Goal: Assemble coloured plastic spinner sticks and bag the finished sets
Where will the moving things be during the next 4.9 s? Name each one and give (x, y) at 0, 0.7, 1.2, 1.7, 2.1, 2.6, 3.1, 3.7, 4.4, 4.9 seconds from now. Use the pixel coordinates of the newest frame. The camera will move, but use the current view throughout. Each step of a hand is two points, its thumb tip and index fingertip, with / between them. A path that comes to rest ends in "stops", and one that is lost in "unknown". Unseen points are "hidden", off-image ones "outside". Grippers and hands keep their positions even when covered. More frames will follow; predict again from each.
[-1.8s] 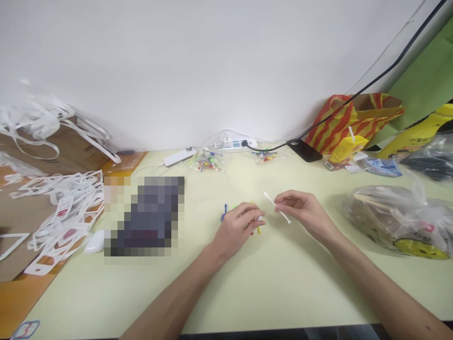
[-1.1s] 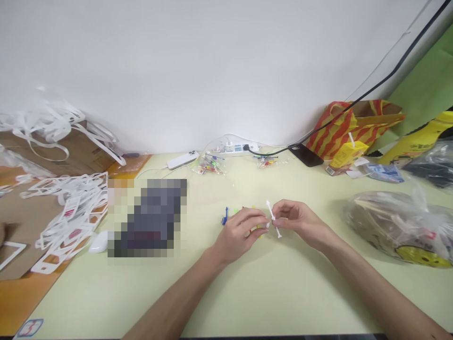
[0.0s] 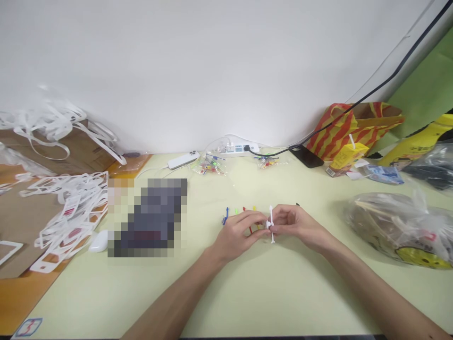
white spinner stick: (272, 225) (268, 221) (272, 225) (274, 235) (271, 218) (267, 223) hidden hidden hidden (263, 210)
white round spinner hub: (268, 225) (265, 221) (268, 226) (272, 237) (269, 220) hidden hidden hidden hidden hidden
black spinner stick: (297, 205) (297, 205) (297, 205) (297, 205) (297, 205) (297, 205) (297, 205) (297, 205) (303, 216) (292, 210)
black round spinner hub: hidden hidden hidden hidden (302, 220) (300, 218) (295, 216) (278, 236) (270, 230) (270, 230)
left hand: (268, 233)/(270, 222) (266, 229)/(264, 220) (267, 230)/(269, 224) (270, 237)/(277, 234) (272, 226)/(270, 219) (268, 219)/(266, 215) (270, 226)/(272, 214) (286, 246)/(284, 236) (278, 240)/(276, 229) (276, 239)/(276, 231)
right hand: (273, 232)/(270, 225) (269, 225)/(269, 226) (270, 228)/(273, 226) (271, 240)/(274, 230) (312, 190)/(315, 194) (301, 226)/(298, 215) (299, 216)/(301, 219) (288, 213)/(288, 219) (305, 219)/(308, 222) (298, 212)/(298, 215)

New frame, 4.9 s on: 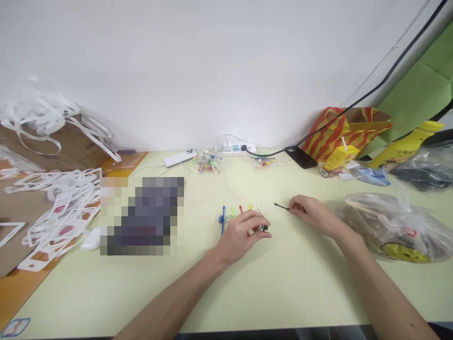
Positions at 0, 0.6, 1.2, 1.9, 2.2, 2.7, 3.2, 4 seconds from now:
black spinner stick: (287, 209) (281, 206) (274, 211) (269, 222) (269, 223) (269, 220) (269, 223) (277, 223)
black round spinner hub: (265, 228) (264, 221) (263, 218) (264, 222) (265, 222) (264, 222) (264, 224) hidden
left hand: (271, 236)/(270, 228) (265, 228)/(269, 217) (266, 226)/(265, 215) (264, 225)/(266, 219) (266, 227)/(268, 223) (263, 227)/(264, 218) (264, 227)/(267, 221) (280, 245)/(275, 220)
right hand: (292, 211)/(292, 214) (287, 206)/(286, 211) (274, 210)/(270, 209) (268, 220)/(271, 227) (268, 222)/(264, 230) (269, 220)/(269, 231) (267, 221)/(266, 233) (270, 224)/(275, 224)

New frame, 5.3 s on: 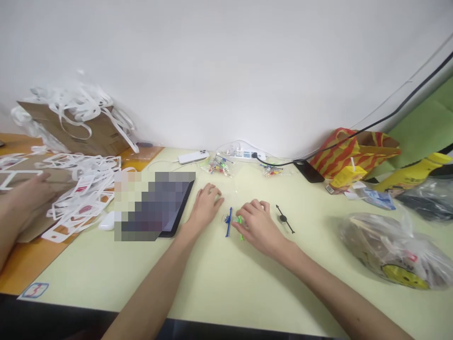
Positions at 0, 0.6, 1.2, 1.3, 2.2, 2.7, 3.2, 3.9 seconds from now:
blue spinner: (229, 221) (222, 204) (244, 190) (243, 195) (238, 198) (234, 194) (236, 193) hidden
small clear plastic bag: (216, 195) (217, 199) (218, 202) (218, 204) (211, 202) (213, 204) stops
left hand: (221, 199)/(223, 195) (221, 198)/(221, 193) (233, 204)/(229, 204) (231, 204)/(228, 204) (227, 197)/(227, 201) (233, 200)/(233, 204) stops
right hand: (233, 223)/(236, 220) (225, 209)/(221, 208) (246, 191)/(247, 192) (245, 194)/(246, 195) (247, 199)/(246, 199) (243, 194)/(243, 197) (245, 190)/(240, 189) (239, 195)/(239, 197)

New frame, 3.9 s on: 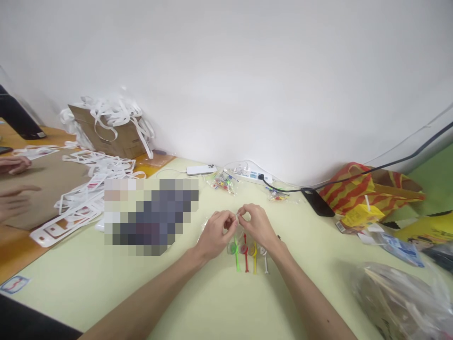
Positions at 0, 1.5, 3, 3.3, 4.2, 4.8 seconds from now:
green spinner: (235, 249) (247, 215) (234, 226) (234, 224) hidden hidden
right hand: (241, 217)/(241, 219) (248, 219)/(251, 218) (246, 227)/(236, 225) (241, 224)/(235, 228) (241, 220)/(237, 220) (244, 257)/(247, 256)

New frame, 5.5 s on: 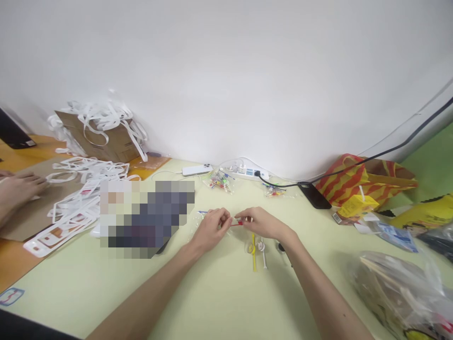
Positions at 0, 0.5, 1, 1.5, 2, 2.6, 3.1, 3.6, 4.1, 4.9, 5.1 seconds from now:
red spinner: (242, 224) (237, 223) (237, 223) (236, 222) (232, 225) hidden hidden hidden hidden hidden hidden
yellow spinner: (253, 249) (253, 249) (253, 249) (253, 249) (253, 249) (253, 249) (242, 246) (240, 219) (231, 226) (233, 222) hidden
right hand: (245, 224)/(234, 224) (252, 227)/(246, 227) (246, 223)/(244, 226) (246, 222)/(243, 227) (236, 226)/(234, 229) (244, 223)/(244, 227) (251, 253)/(253, 250) (245, 222)/(242, 222) (235, 230)/(228, 236) (241, 225)/(235, 228) (234, 225)/(230, 227)

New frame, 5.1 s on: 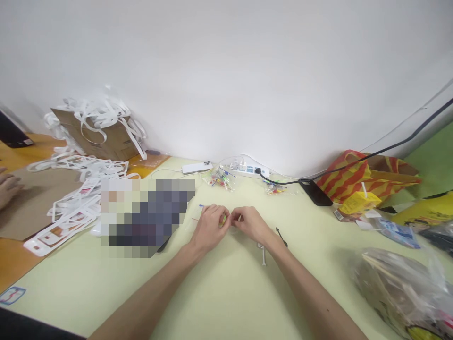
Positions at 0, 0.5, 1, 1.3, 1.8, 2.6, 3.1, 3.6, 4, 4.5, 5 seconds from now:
white spinner stick: (263, 253) (263, 253) (263, 253) (263, 253) (264, 250) (266, 245) (253, 218) (237, 226) (237, 225) (229, 231) (227, 228)
white round spinner hub: (260, 246) (260, 246) (260, 246) (260, 246) (260, 245) (260, 244) (250, 221) (239, 226) (239, 226) (230, 230) (226, 229)
green spinner: hidden hidden hidden hidden hidden hidden (216, 216) (221, 220) (221, 220) (222, 221) (221, 224)
small clear plastic bag: (210, 219) (210, 219) (207, 220) (207, 220) (211, 221) (210, 221) (219, 221) (225, 223) (227, 223) (225, 224) (224, 227)
left hand: (228, 217)/(229, 220) (228, 216)/(228, 220) (227, 214)/(226, 218) (227, 213)/(225, 218) (230, 216)/(230, 222) (230, 215)/(228, 221) (223, 242)/(225, 201) (228, 242)/(230, 209) (228, 242)/(230, 209) (230, 242)/(231, 208) (232, 243)/(232, 209)
right hand: (234, 223)/(231, 225) (232, 223)/(230, 223) (236, 216)/(239, 216) (236, 214)/(240, 215) (232, 223)/(224, 225) (262, 252)/(266, 245) (257, 228)/(254, 223) (256, 237)/(254, 237) (258, 237)/(254, 238) (251, 231)/(247, 237) (232, 233)/(226, 237)

